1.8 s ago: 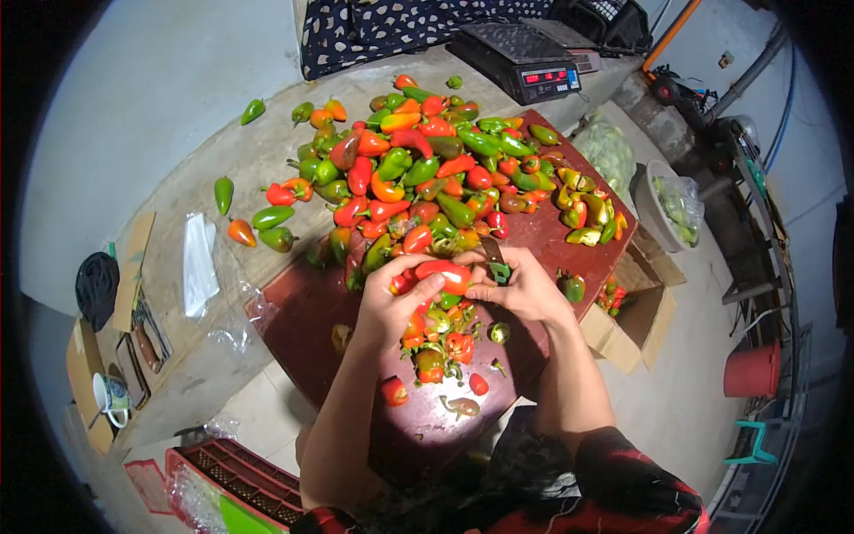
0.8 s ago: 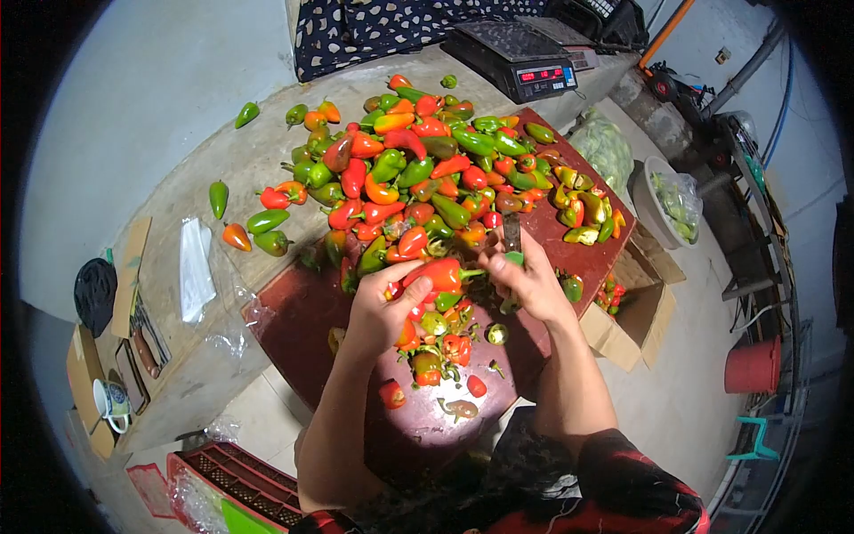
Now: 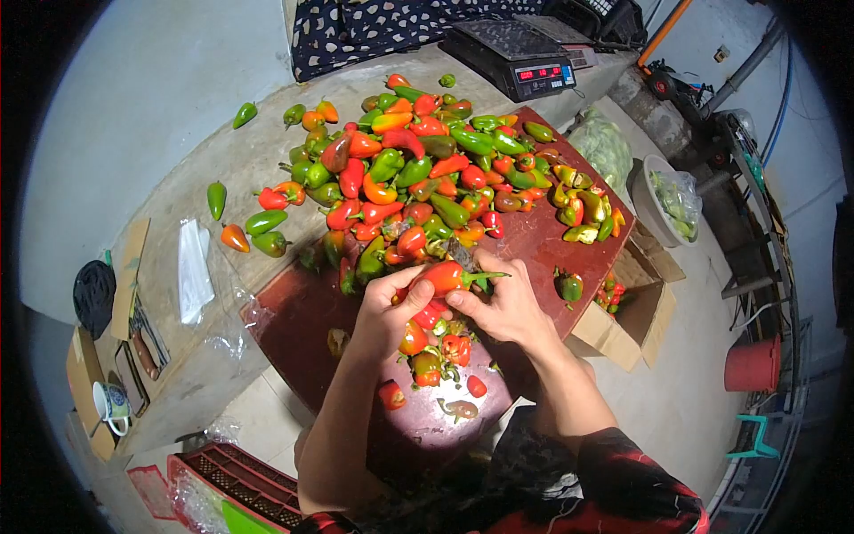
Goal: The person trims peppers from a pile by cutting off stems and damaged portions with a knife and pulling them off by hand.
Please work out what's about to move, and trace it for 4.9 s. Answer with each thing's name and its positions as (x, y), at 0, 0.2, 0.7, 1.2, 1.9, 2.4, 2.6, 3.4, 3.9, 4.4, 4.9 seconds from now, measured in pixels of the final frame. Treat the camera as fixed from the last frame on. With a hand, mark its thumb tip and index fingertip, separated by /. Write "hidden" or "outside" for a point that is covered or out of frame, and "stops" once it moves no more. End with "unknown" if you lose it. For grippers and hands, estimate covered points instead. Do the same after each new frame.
small knife with green handle: (471, 272) (472, 272) (485, 261) (459, 271) (438, 287) (455, 270) (466, 258) (641, 238) (473, 240) (436, 273) (437, 268)
handful of red and orange peppers: (427, 302) (432, 303) (419, 295) (413, 293) (422, 306) (433, 288) (441, 277) hidden hidden hidden hidden
left hand: (429, 277)/(445, 273) (430, 278)/(448, 269) (401, 265)/(425, 251) (379, 256)/(422, 252) (400, 267)/(431, 263) (415, 267)/(424, 249) (419, 265)/(421, 239) (401, 267)/(399, 244) (348, 258)/(355, 240) (343, 253)/(349, 239) (342, 258)/(342, 244)
right hand: (442, 300)/(465, 278) (443, 300)/(466, 279) (449, 292)/(467, 258) (427, 334)/(443, 244) (429, 344)/(423, 257) (440, 323)/(433, 248) (444, 316)/(444, 239) (620, 240)/(651, 235) (475, 255)/(476, 241) (434, 297)/(425, 264) (429, 300)/(427, 266)

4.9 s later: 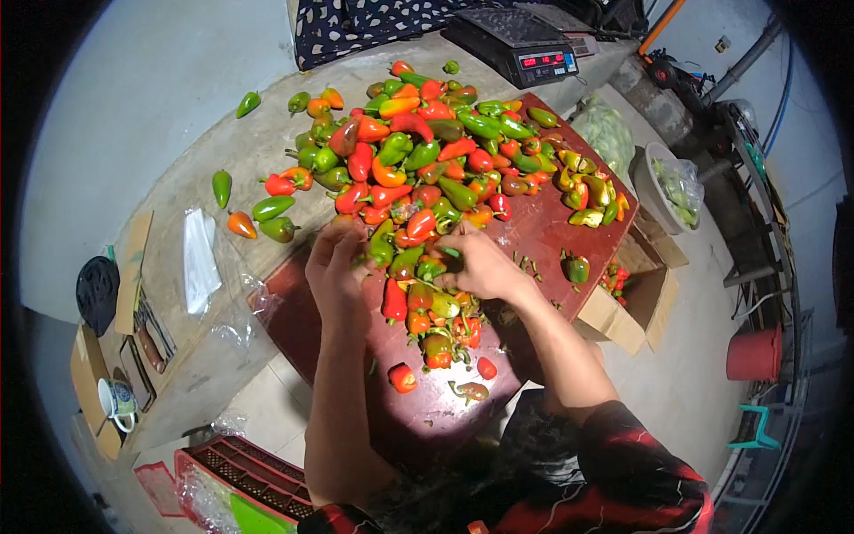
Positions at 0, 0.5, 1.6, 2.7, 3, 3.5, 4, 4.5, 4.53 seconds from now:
small knife with green handle: (447, 250) (458, 244) (507, 229) (465, 245) (464, 246) (457, 253) (468, 241) stops
round green pepper with orange patch: hidden hidden (446, 265) (436, 251) (436, 251) (434, 253) (438, 248) stops
left hand: (354, 239)/(354, 225) (380, 243)/(380, 233) (431, 264)/(448, 250) (432, 264)/(436, 232) (432, 266)/(433, 231) (433, 263)/(435, 230) (432, 259)/(431, 227) stops
right hand: (440, 281)/(437, 247) (440, 258)/(451, 251) (478, 233)/(472, 222) (469, 260)/(472, 277) (470, 257)/(477, 276) (464, 266)/(469, 278) (473, 254)/(476, 270) (465, 260)/(472, 274) (467, 258)/(474, 272)

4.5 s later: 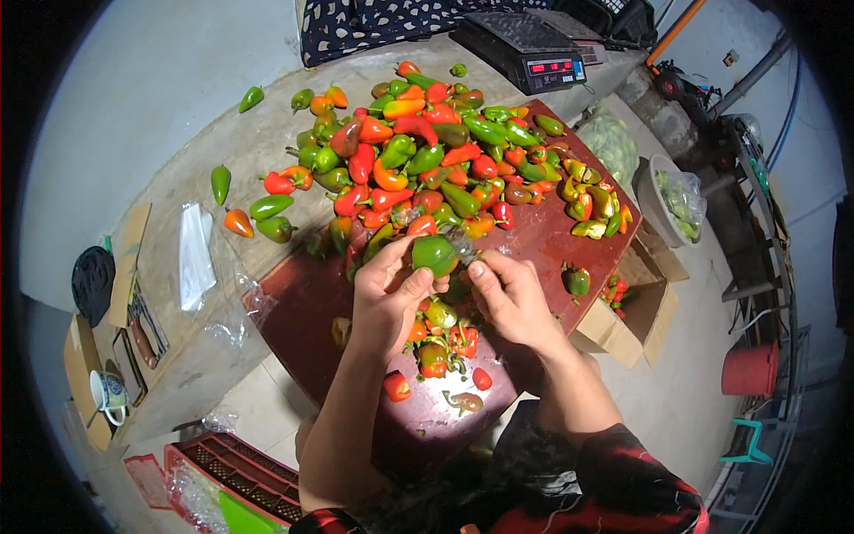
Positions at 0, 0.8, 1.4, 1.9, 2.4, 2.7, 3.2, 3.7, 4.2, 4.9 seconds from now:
small knife with green handle: (466, 252) (462, 253) (457, 260) (480, 243) (491, 260) (489, 269) (484, 286) (481, 293) (482, 292) (489, 275)
round green pepper with orange patch: (434, 255) (426, 249) (424, 248) (428, 247) (456, 271) (445, 278) (456, 294) (459, 298) (459, 295) (452, 276)
left hand: (429, 269)/(429, 233) (433, 271)/(417, 230) (436, 272)/(417, 235) (436, 271)/(418, 236) (460, 294)/(441, 244) (450, 297)/(440, 253) (454, 316)/(455, 270) (466, 315)/(465, 275) (466, 315)/(464, 275) (458, 302)/(449, 251)
right hand: (468, 269)/(474, 284) (467, 268)/(474, 287) (461, 275)/(470, 288) (478, 257)/(472, 271) (471, 278)/(464, 255) (463, 288)/(456, 263) (457, 331)/(478, 297) (455, 334)/(473, 306) (456, 329)/(465, 307) (447, 308)/(470, 286)

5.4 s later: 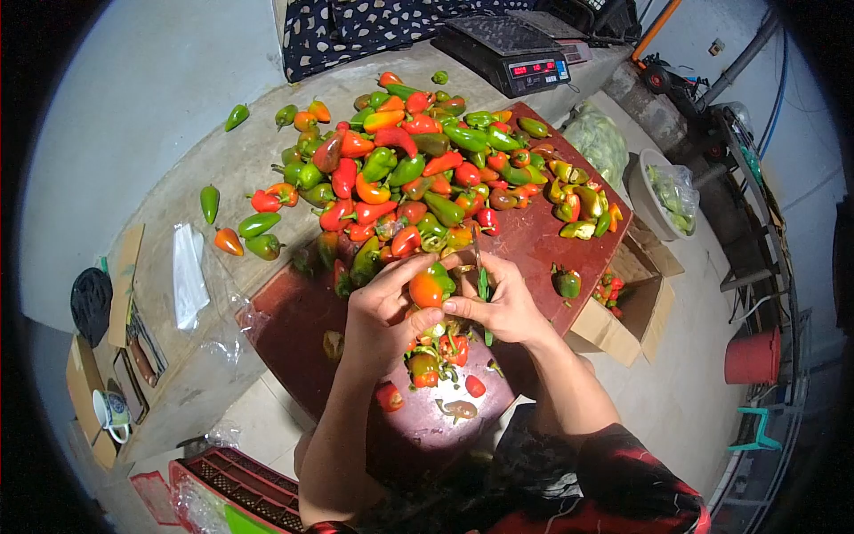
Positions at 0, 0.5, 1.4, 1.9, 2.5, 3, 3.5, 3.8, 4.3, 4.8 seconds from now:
small knife with green handle: (482, 276) (475, 280) (611, 219) (625, 215) (580, 204) (574, 204) (566, 205) (571, 207) (557, 215) (572, 216)
round green pepper with orange patch: (431, 287) (441, 293) (592, 218) hidden hidden hidden hidden hidden hidden hidden
left hand: (446, 321)/(435, 258) (450, 321)/(431, 263) (236, 351)/(226, 331) (310, 480)/(299, 461) (339, 494)/(305, 475) (340, 490)/(319, 461) (319, 456)/(298, 431) (345, 473)/(336, 447) (237, 392)/(207, 382) (468, 181)/(465, 173)
right hand: (442, 306)/(442, 269) (435, 310)/(440, 276) (584, 213)/(604, 203) (610, 219)/(622, 208) (579, 217)/(570, 206) (572, 216)/(565, 209) (565, 219)/(563, 197) (571, 220)/(569, 200) (556, 230)/(556, 208) (563, 228)/(567, 211)

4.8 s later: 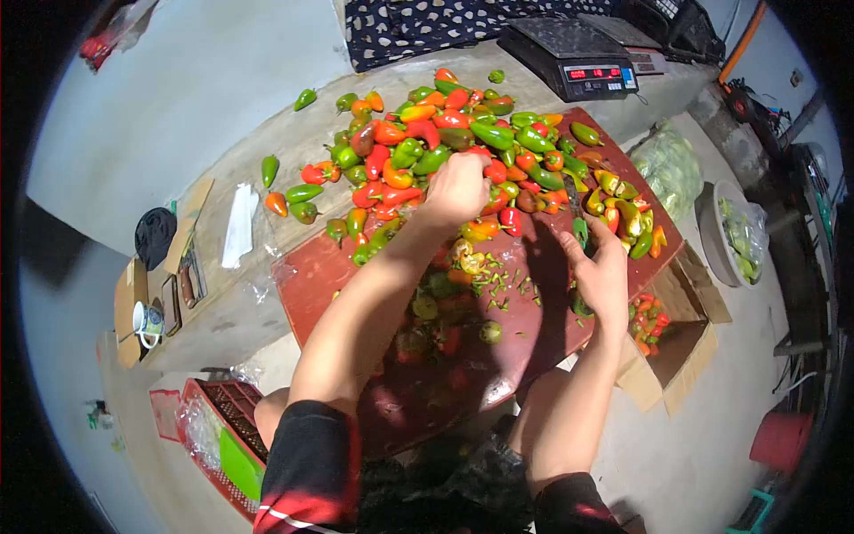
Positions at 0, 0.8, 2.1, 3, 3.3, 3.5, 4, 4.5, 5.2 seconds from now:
small knife with green handle: (579, 224) (521, 231) (452, 251) (440, 261) (446, 248) (476, 253) (480, 250) (503, 237) (464, 257)
glossy red pepper: hidden (481, 244) (392, 239) (396, 272) (408, 260) (396, 259) (402, 264) (392, 273) (398, 274)
left hand: (482, 176)/(482, 168) (475, 228)/(474, 216) (392, 256)/(400, 228) (408, 282)/(388, 257) (411, 277)/(398, 247) (407, 276)/(394, 242) (408, 277)/(398, 244) (402, 285)/(389, 255) (418, 281)/(402, 245)
right hand: (564, 235)/(578, 218) (484, 264)/(500, 232) (426, 269)/(444, 257) (448, 264)/(455, 259) (461, 248)/(464, 247) (455, 245)/(458, 242) (461, 243)/(464, 240) (470, 239)/(486, 252) (417, 282)/(427, 248)

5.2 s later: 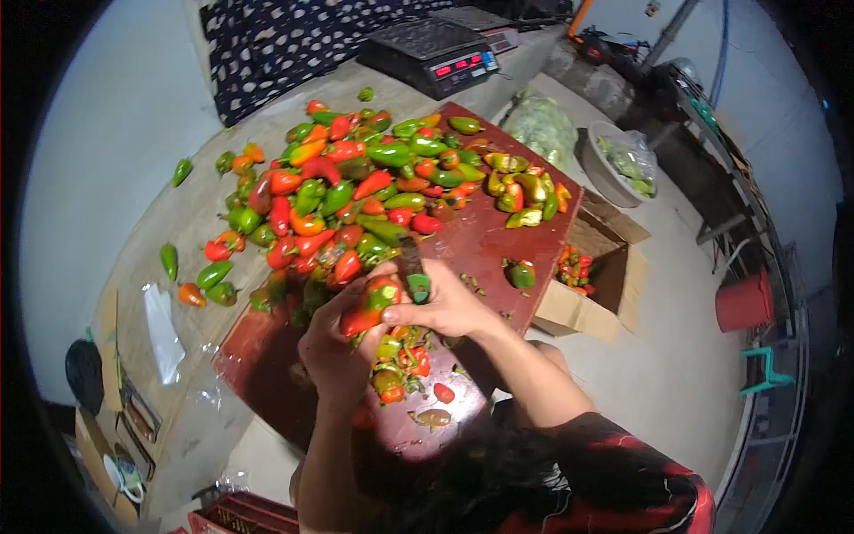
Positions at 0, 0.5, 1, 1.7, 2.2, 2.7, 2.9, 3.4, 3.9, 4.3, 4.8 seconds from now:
small knife with green handle: (416, 278) (408, 277) (419, 276) (554, 209) (408, 280) (374, 282) (373, 280) (401, 267) (386, 297) (385, 310) (383, 321)
glossy red pepper: (360, 320) (352, 311) (375, 304) hidden hidden hidden hidden hidden hidden hidden hidden
stubby red-green pepper: (383, 292) (378, 289) (400, 286) hidden hidden hidden hidden hidden hidden hidden hidden
orange and green tapered pepper: hidden hidden hidden hidden hidden hidden hidden (352, 301) (341, 308) (344, 310) (350, 320)
left hand: (382, 319)/(352, 290) (369, 320)/(351, 281) (395, 330)/(361, 274) (355, 318)/(339, 290) (333, 310)/(324, 296) (314, 303)/(306, 292) (318, 304)/(312, 294) (362, 319)/(354, 296) (360, 319)/(341, 280) (369, 326)/(342, 287) (367, 334)/(346, 303)
right hand: (383, 320)/(375, 284) (385, 319)/(377, 284) (395, 313)/(390, 270) (533, 213)/(554, 196) (409, 295)/(409, 273) (372, 302)/(379, 273) (375, 297)/(379, 271) (367, 320)/(369, 290) (383, 307)/(393, 293) (387, 311)/(391, 301) (383, 311)/(390, 304)

